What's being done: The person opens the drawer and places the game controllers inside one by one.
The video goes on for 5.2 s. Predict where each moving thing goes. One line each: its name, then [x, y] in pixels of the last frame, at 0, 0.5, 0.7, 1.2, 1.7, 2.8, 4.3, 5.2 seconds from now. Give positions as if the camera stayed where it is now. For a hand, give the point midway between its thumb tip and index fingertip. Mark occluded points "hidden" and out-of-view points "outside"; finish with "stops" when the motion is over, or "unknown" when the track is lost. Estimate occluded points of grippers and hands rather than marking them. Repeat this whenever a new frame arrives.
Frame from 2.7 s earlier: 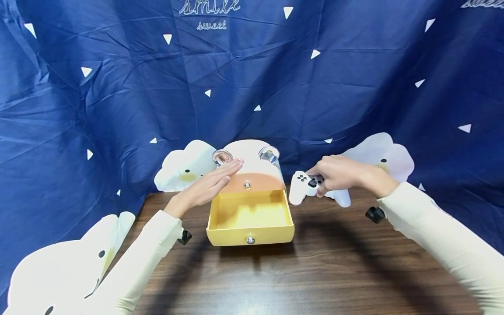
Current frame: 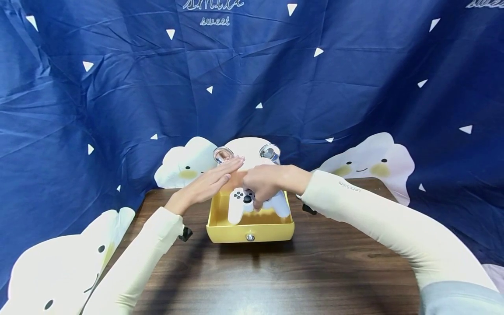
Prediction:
white game controller: [257, 200] [257, 205] [256, 205] [256, 208] stops
right hand: [262, 206] [258, 208] [258, 209] [258, 211] [258, 213] [260, 209] [278, 198] [276, 216]

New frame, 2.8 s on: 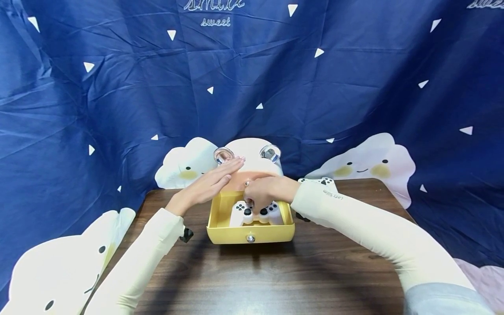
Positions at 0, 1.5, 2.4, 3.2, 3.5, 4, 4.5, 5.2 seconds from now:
right hand: [260, 210] [278, 199] [277, 217] [264, 240] [261, 249] [256, 249] [254, 246] [252, 242]

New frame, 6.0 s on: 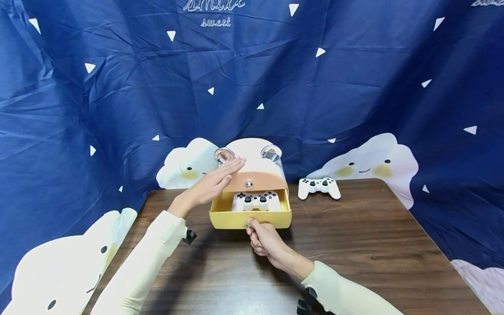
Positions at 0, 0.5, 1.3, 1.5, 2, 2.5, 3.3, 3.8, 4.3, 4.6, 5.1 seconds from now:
yellow drawer with silver knob: [250, 216] [250, 208] [250, 199] stops
right hand: [254, 227] [253, 217] [254, 204] [254, 204] [260, 206] [261, 221] [253, 219] [253, 219] [254, 220] [254, 220] [254, 225]

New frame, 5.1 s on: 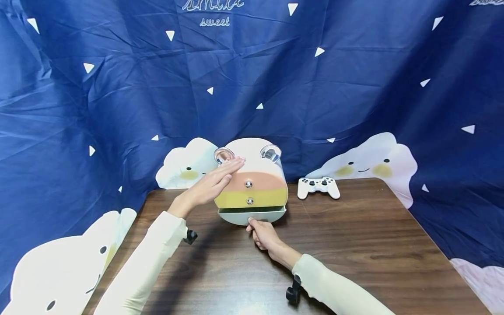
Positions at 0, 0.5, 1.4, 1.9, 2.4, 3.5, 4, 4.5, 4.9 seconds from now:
pale green drawer with silver knob: [251, 216] [252, 224] [253, 237] stops
right hand: [253, 225] [253, 235] [255, 255] [254, 261] [258, 268] [318, 193] [324, 180] stops

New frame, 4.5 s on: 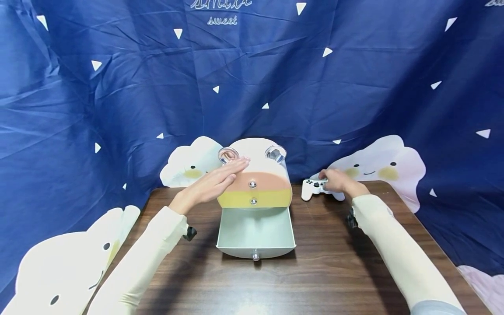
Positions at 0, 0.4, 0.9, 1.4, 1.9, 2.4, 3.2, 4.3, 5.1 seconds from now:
white game controller: [322, 187] [323, 188] [323, 191] [323, 196] [323, 197] [323, 197] [329, 192] [327, 193] [300, 200]
right hand: [329, 183] [328, 186] [328, 189] [326, 197] [325, 198] [324, 199] [331, 197] [330, 199] [301, 207]

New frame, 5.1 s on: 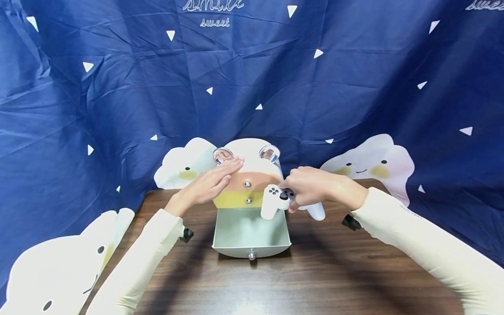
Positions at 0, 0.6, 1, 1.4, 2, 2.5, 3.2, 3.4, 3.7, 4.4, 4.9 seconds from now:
white game controller: [293, 198] [277, 198] [270, 202] [263, 208] [257, 218] [256, 223] [254, 229] stops
right hand: [295, 205] [281, 205] [274, 208] [267, 215] [262, 224] [261, 229] [258, 233] [258, 233] [258, 234] [256, 233] [260, 225]

